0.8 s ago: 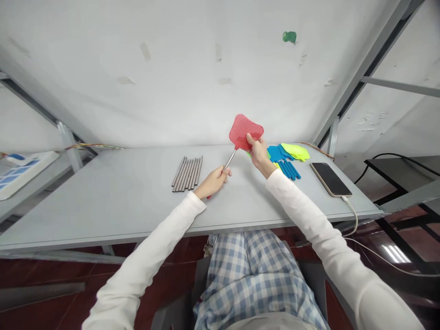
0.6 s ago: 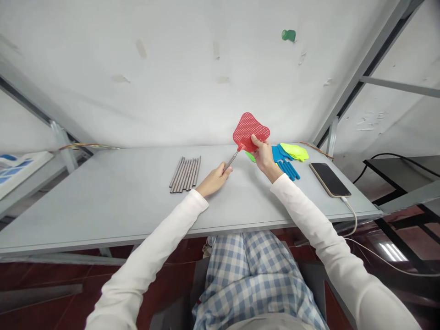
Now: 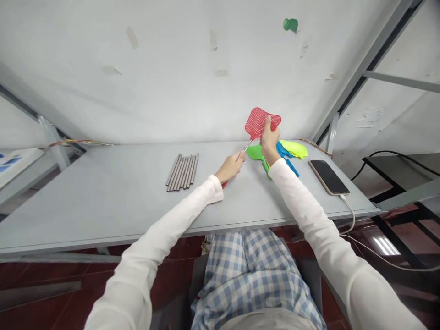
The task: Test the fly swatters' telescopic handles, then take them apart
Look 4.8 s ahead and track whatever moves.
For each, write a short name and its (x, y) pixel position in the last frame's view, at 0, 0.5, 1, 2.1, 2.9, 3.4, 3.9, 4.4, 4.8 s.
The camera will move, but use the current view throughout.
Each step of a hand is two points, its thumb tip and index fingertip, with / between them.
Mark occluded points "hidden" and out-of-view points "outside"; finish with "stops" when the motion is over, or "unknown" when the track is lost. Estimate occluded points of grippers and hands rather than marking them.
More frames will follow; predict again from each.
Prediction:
red fly swatter head: (275, 122) (290, 118) (250, 147) (249, 151) stops
metal telescopic rod: (244, 151) (218, 167) (230, 160) (243, 163) (257, 153) (219, 170) (212, 169) (204, 168) (198, 167)
red handle grip: (224, 184) (185, 244) (224, 208) (232, 180) (222, 180) (197, 168) (233, 165) (249, 167) (262, 168)
left hand: (246, 152)/(243, 163) (220, 186)/(211, 201) (233, 161)/(230, 171) (236, 179)/(236, 185) (224, 172)/(221, 182) (200, 168)/(204, 162) (237, 168)/(222, 147) (214, 162)/(214, 154) (223, 166)/(224, 160)

